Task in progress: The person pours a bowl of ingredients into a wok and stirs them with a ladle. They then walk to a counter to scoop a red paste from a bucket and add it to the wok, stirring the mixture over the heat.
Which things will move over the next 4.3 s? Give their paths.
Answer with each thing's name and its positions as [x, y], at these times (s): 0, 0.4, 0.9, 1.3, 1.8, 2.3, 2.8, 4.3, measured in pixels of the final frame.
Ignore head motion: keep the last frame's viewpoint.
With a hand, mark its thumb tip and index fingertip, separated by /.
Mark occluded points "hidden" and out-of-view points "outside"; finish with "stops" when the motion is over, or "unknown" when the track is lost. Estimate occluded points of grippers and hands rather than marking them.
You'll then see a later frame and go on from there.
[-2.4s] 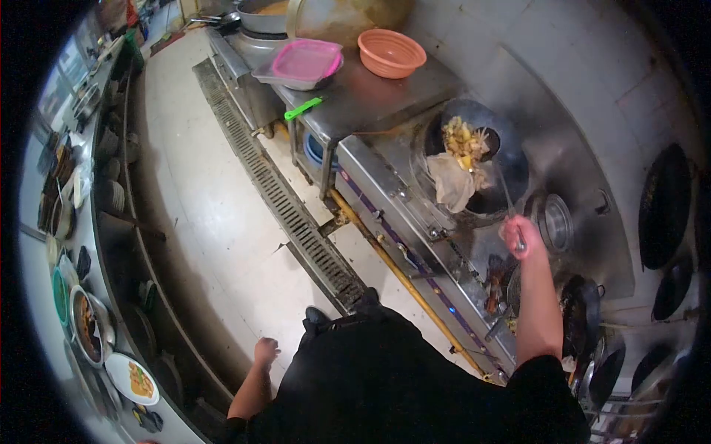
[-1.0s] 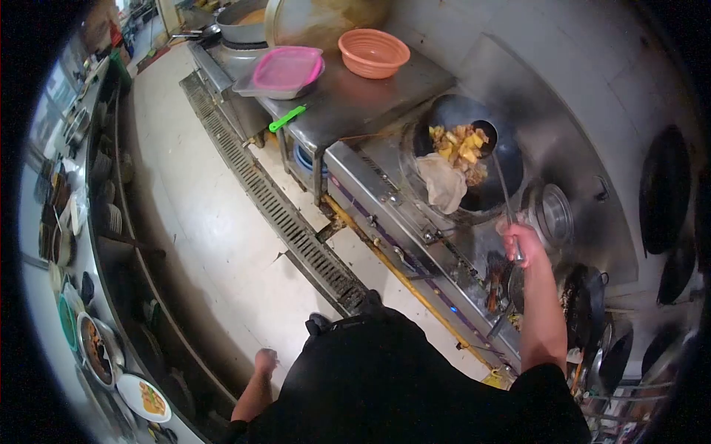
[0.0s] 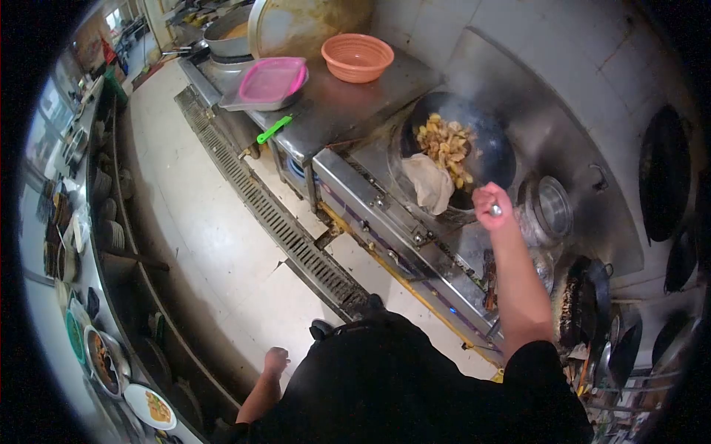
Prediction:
long steel ladle: [472, 178] [494, 170] [498, 180] [474, 177] [485, 186] [507, 181] [488, 171] [505, 173]
right hand: [484, 191]/[489, 197] [487, 204]/[489, 207] [505, 227]/[504, 229] [486, 185]/[489, 191] [479, 217]/[480, 220] [498, 225]/[501, 229] [496, 203]/[497, 206] [501, 216]/[504, 220]

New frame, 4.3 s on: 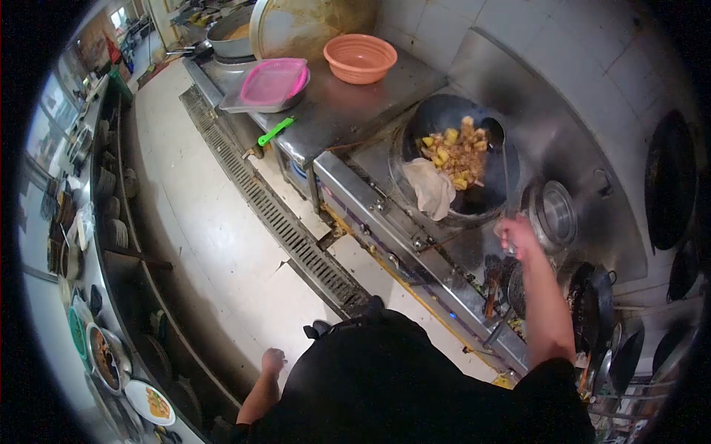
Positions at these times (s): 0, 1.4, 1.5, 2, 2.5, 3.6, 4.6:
long steel ladle: [507, 180] hidden hidden hidden hidden [498, 181] [475, 179]
small steel bowl: hidden outside outside outside outside [439, 111] [362, 89]
left hand: [286, 360]/[281, 357] [295, 429]/[298, 432] [294, 434]/[297, 437] outside outside [423, 128]/[425, 123] [350, 103]/[351, 104]
right hand: [502, 224]/[505, 228] [416, 238]/[421, 233] [379, 250]/[385, 242] [229, 336]/[229, 320] [236, 322]/[235, 302] [469, 255]/[476, 252] [447, 261]/[453, 260]

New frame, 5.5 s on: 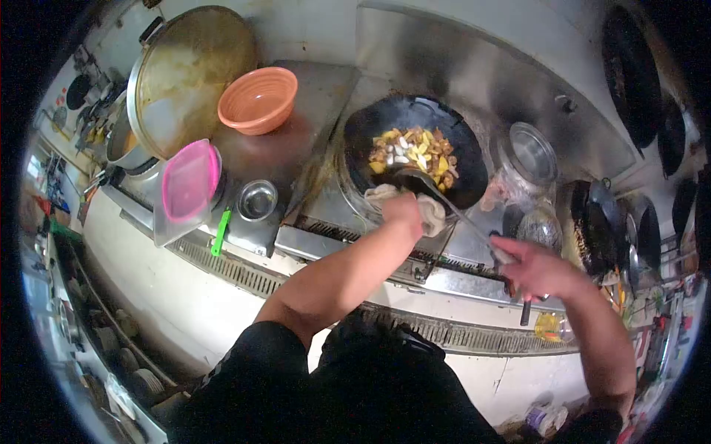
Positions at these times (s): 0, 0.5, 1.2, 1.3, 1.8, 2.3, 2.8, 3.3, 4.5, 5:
long steel ladle: [458, 213] [474, 235] [463, 223] [467, 225] [466, 225] [466, 230] [460, 222] [464, 214] stops
black wok: [414, 154] [413, 157] [410, 168] [410, 177] [412, 166] [413, 163] [413, 164] [412, 166] [413, 168] [409, 179]
beige cloth: [411, 206] [407, 218] [394, 261] [398, 269] [406, 235] [399, 222] [398, 233] [396, 256] [393, 254] [389, 270]
left hand: [413, 195]/[415, 195] [411, 203]/[418, 208] [390, 254]/[388, 251] [396, 259]/[395, 255] [406, 225]/[407, 228] [399, 222]/[396, 222] [397, 227]/[397, 227] [392, 250]/[395, 251] [389, 247]/[389, 243] [390, 261]/[386, 249]
right hand: [502, 269]/[495, 242] [521, 306]/[516, 274] [499, 297]/[497, 268] [508, 303]/[506, 271] [512, 300]/[507, 270] [514, 297]/[507, 267] [498, 290]/[496, 263] [500, 287]/[500, 260] [496, 287]/[496, 261] [502, 291]/[500, 265]

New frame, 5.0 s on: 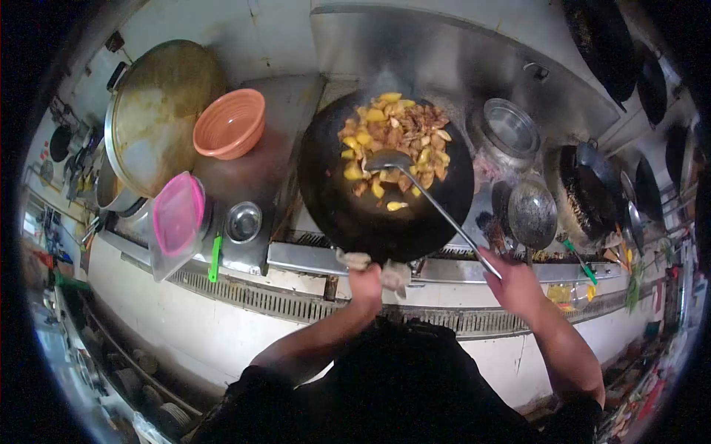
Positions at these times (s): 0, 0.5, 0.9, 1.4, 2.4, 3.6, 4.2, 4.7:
long steel ladle: [435, 203] [444, 203] [445, 200] [443, 202] [435, 206] [426, 197] [490, 154] [555, 117]
black wok: [387, 175] [385, 170] [385, 174] [386, 161] [390, 158] [391, 151] stops
beige cloth: [377, 270] [378, 251] [375, 259] [375, 226] [380, 229] [379, 207] [382, 213] [388, 213]
left hand: [376, 261]/[370, 249] [375, 242]/[372, 236] [371, 247]/[366, 239] [373, 222]/[372, 224] [375, 226]/[374, 224] [379, 200]/[375, 200] [372, 200]/[379, 205] [386, 203]/[391, 201]
right hand: [492, 274]/[485, 248] [502, 278]/[496, 252] [502, 270]/[495, 242] [505, 273]/[498, 246] [494, 270]/[489, 248] [460, 260]/[466, 237] [506, 227]/[496, 221] [564, 145]/[565, 147]

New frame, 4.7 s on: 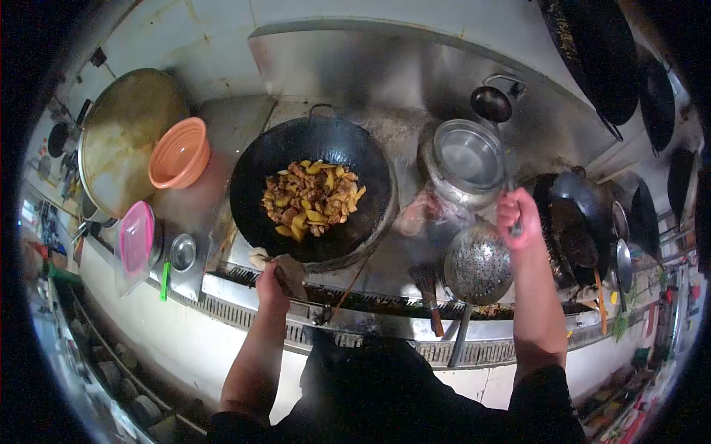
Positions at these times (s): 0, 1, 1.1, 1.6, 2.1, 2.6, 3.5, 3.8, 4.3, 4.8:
long steel ladle: [502, 155] [442, 296] [445, 306] [501, 369] outside outside outside stops
left hand: [272, 261]/[282, 257] [278, 258]/[281, 256] [273, 267]/[279, 270] [353, 349]/[346, 329] [380, 367]/[377, 354] outside outside outside outside outside
right hand: [511, 195]/[512, 199] [442, 376]/[432, 365] [443, 389]/[435, 377] outside/[475, 432] outside outside outside outside stops

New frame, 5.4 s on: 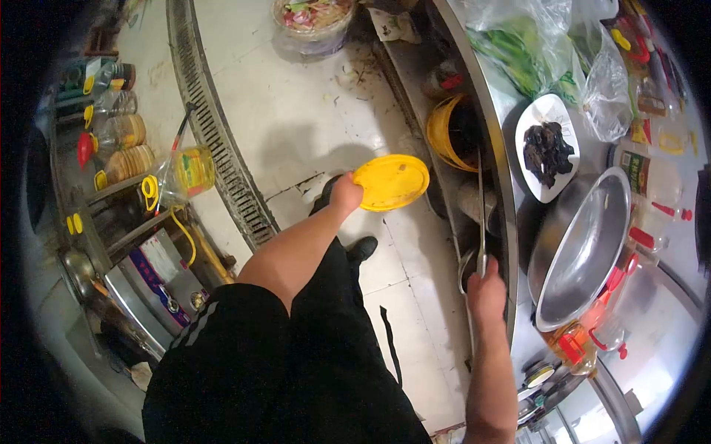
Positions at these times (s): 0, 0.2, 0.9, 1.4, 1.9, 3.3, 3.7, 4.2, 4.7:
long steel ladle: [481, 200] [480, 189] [470, 196] [472, 204] [491, 216] [458, 313] [444, 319] outside outside
yellow bucket lid: [390, 182] [399, 175] [417, 157] [422, 160] [419, 159] [489, 125] [466, 191] hidden hidden
left hand: [355, 186]/[355, 177] [371, 181]/[369, 176] [386, 167]/[383, 161] [390, 168]/[388, 161] [393, 167]/[391, 160] [445, 140]/[434, 131] [258, 237]/[257, 235] [337, 410]/[338, 410] [341, 428]/[343, 426]
right hand: [478, 277]/[491, 257] [486, 259]/[496, 232] [465, 264]/[477, 239] [464, 272]/[473, 247] [489, 295]/[492, 264] [444, 406]/[439, 406] [456, 409]/[458, 374] outside outside

